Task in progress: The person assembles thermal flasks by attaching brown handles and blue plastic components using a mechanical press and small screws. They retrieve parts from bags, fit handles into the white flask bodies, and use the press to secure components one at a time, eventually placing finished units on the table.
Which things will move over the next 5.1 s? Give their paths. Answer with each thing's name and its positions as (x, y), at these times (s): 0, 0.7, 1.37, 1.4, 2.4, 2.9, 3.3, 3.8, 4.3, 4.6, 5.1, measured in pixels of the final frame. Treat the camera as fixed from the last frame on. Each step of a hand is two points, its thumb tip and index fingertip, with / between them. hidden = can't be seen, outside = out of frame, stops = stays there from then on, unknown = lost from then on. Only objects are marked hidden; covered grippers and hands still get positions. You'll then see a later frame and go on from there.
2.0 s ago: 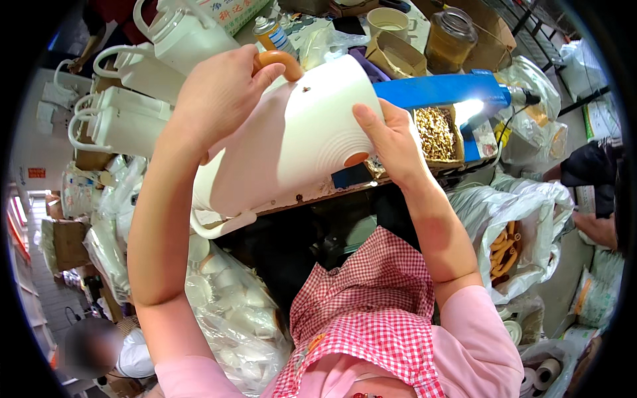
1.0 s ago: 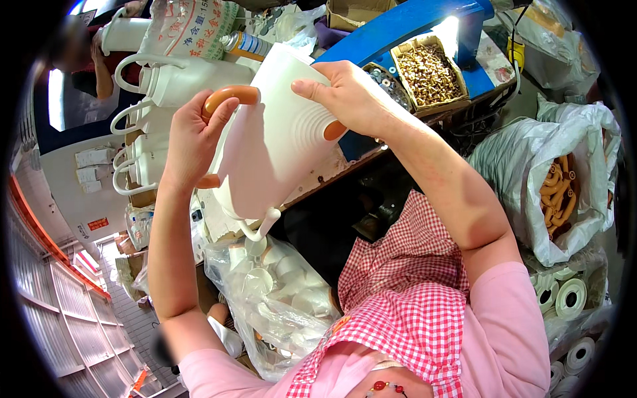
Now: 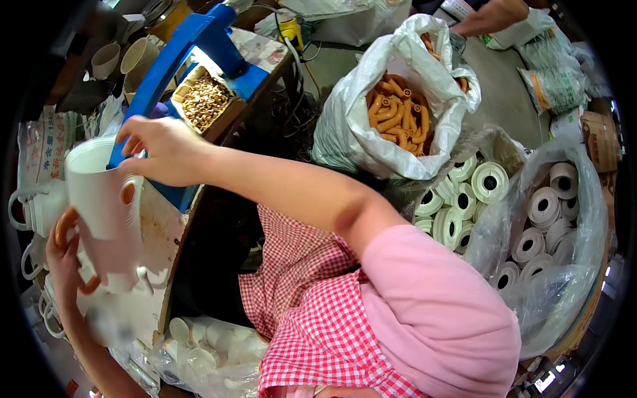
white flask with brown handle: (108, 214) (281, 237) (244, 271) (240, 270) (217, 285) (103, 362) (113, 346) stops
white flask body: (48, 209) (48, 209) (48, 209) (48, 209) (48, 209) (48, 209) (48, 209) (43, 266) (246, 285) (255, 277) (252, 275)
round white flask base: hidden hidden (278, 130) (250, 149) (298, 107) (122, 316) (136, 320) stops
left hand: (74, 235)/(67, 216) (250, 282)/(234, 252) (242, 297)/(223, 275) (245, 300)/(223, 278) (268, 303)/(236, 282) (126, 349)/(121, 346) (88, 292)/(81, 284) unknown
right hand: (127, 168)/(127, 143) (433, 190)/(447, 173) (319, 192)/(289, 141) (285, 208)/(241, 160) (244, 65)/(235, 92) (244, 118)/(239, 138) (256, 132)/(256, 144) (209, 238)/(205, 233) (262, 212)/(275, 209) (208, 114)/(210, 109) (197, 92)/(194, 86)

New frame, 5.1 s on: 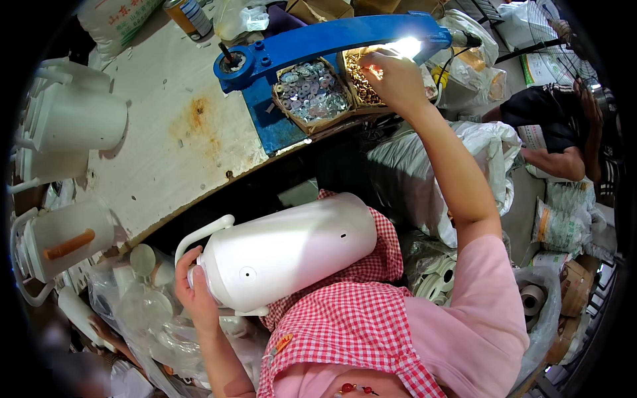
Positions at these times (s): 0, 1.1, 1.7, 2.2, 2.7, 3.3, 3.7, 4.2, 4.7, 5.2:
white flask body: (289, 253) (294, 252) (290, 245) (291, 246) (291, 240) (172, 137) (287, 74) (306, 70) (311, 67) (300, 49)
small brass screw: (370, 68) (216, 50) (223, 43) (223, 43) (223, 43) hidden hidden hidden hidden hidden
small metal washer: hidden hidden (312, 98) (273, 56) (234, 32) hidden hidden hidden hidden hidden
left hand: (197, 267)/(197, 251) (210, 264)/(207, 250) (200, 268)/(192, 246) (201, 269)/(193, 247) (199, 263)/(193, 243) (80, 228)/(84, 208) (132, 121)/(152, 103) (157, 104)/(174, 88) (172, 90)/(166, 73) (199, 47)/(195, 22)
right hand: (365, 69)/(366, 63) (228, 48)/(232, 39) (319, 104)/(313, 99) (289, 65)/(282, 57) (251, 39)/(245, 39) (234, 94)/(237, 64) (397, 58)/(404, 41) (411, 53)/(416, 36) (402, 54)/(403, 40) (489, 188)/(483, 188)

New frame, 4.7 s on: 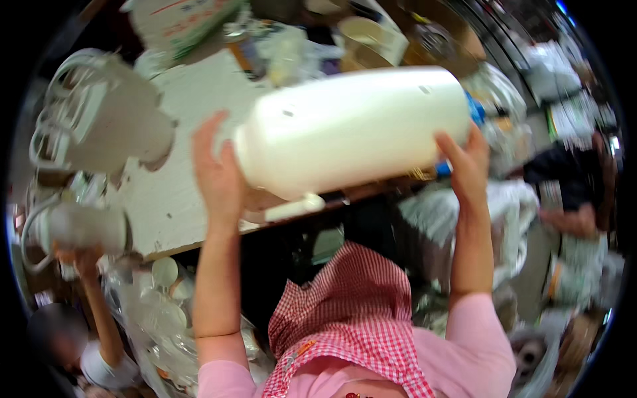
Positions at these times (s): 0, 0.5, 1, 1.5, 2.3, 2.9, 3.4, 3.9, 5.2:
white flask body: (353, 129) (335, 108) (325, 119) (341, 110) (349, 139) (339, 139) (345, 146) (355, 148) (340, 148)
curved brown handle: hidden hidden (445, 251) (510, 254) (404, 112) (369, 106) (374, 105) (341, 82) (303, 87)
left hand: (228, 137)/(222, 117) (256, 100)/(252, 70) (256, 124)/(248, 92) (282, 97)/(273, 69) (331, 128)/(299, 84) (329, 119)/(300, 89) (332, 116)/(299, 86) (336, 111)/(300, 64) (327, 129)/(290, 92)
right hand: (436, 129)/(438, 114) (502, 245)/(497, 245) (439, 241)/(441, 240) (512, 262)/(515, 271) (312, 82)/(322, 73) (301, 85)/(317, 79) (306, 82)/(319, 78) (314, 91)/(319, 73) (298, 107)/(304, 86)

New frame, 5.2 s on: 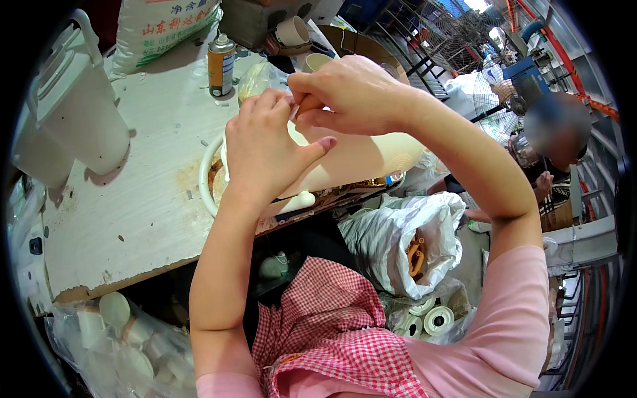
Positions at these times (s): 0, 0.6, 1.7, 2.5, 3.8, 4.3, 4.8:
white flask body: (333, 157) (346, 142) (205, 267) (217, 271) (219, 275) (223, 272) (224, 271)
curved brown handle: (314, 102) (353, 77) (116, 239) (135, 246) (143, 254) stops
small brass screw: hidden hidden (361, 164) (362, 148) (302, 121) stops
small metal washer: hidden hidden hidden hidden (315, 175) (322, 173) (303, 112)
left hand: (322, 142)/(293, 107) (346, 82)/(318, 85) (100, 279)/(108, 288) (113, 283)/(119, 285) (128, 298)/(123, 291) (133, 296)/(125, 289) (134, 300)/(127, 291)
right hand: (307, 118)/(312, 102) (403, 130)/(392, 126) (363, 169)/(362, 168) (363, 149)/(358, 144) (317, 177)/(315, 172) (326, 178)/(325, 175) (312, 118)/(316, 115)

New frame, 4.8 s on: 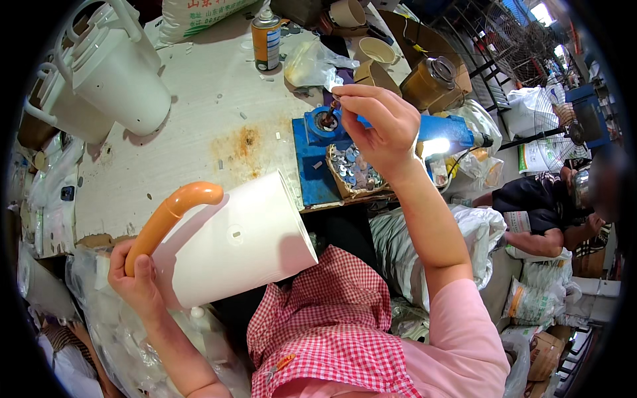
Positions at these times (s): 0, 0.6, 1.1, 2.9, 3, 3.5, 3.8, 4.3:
white flask body: (234, 244) (230, 245) (283, 134) (299, 151) (298, 150) (297, 149) (302, 147) (212, 149)
curved brown handle: (164, 216) (158, 219) (223, 65) (279, 69) (278, 67) (281, 83) (292, 81) (135, 121)
left hand: (140, 255)/(139, 245) (137, 260)/(132, 249) (188, 97)/(167, 96) (304, 80)/(282, 85) (303, 80)/(281, 84) (305, 97)/(283, 90) (310, 93)/(289, 87) (190, 86)/(193, 83)
right hand: (346, 103)/(349, 100) (351, 129)/(350, 124) (357, 132)/(347, 112) (334, 107)/(322, 97) (334, 106)/(322, 96) (342, 110)/(326, 101) (353, 111)/(336, 103) (408, 181)/(418, 175)

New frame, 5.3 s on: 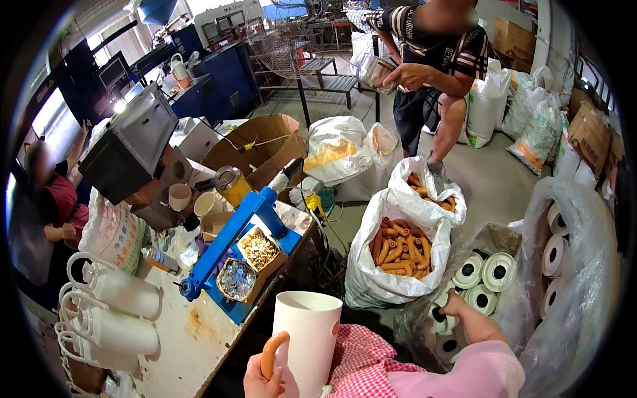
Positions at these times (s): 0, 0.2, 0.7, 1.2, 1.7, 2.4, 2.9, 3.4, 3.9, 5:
white flask body: (304, 343) (290, 343) (296, 350) (302, 348) (304, 345) (228, 382) (105, 380) (105, 374) stops
white flask body: (117, 330) (117, 330) (117, 330) (117, 330) (117, 330) (117, 330) (117, 330) (117, 330) (117, 348) (304, 368)
round white flask base: (442, 314) (462, 311) (313, 294) (299, 291) (302, 294) (255, 326) (158, 393) stops
curved brown handle: (269, 356) (257, 358) (270, 374) (276, 370) (296, 370) outside (126, 385) stops
left hand: (278, 365)/(272, 357) (271, 375)/(266, 369) (284, 386)/(271, 374) (292, 386)/(272, 369) (307, 386)/(288, 375) outside (145, 391)/(144, 390) (90, 332)/(73, 322) (76, 343)/(77, 349) outside
right hand: (441, 311)/(452, 292) (450, 298)/(451, 283) (326, 319)/(308, 288) (303, 319)/(292, 293) (294, 311)/(295, 294) (322, 225)/(317, 246) (314, 271)/(315, 283) (311, 299)/(314, 305) (249, 347)/(244, 342) (271, 250)/(273, 246)

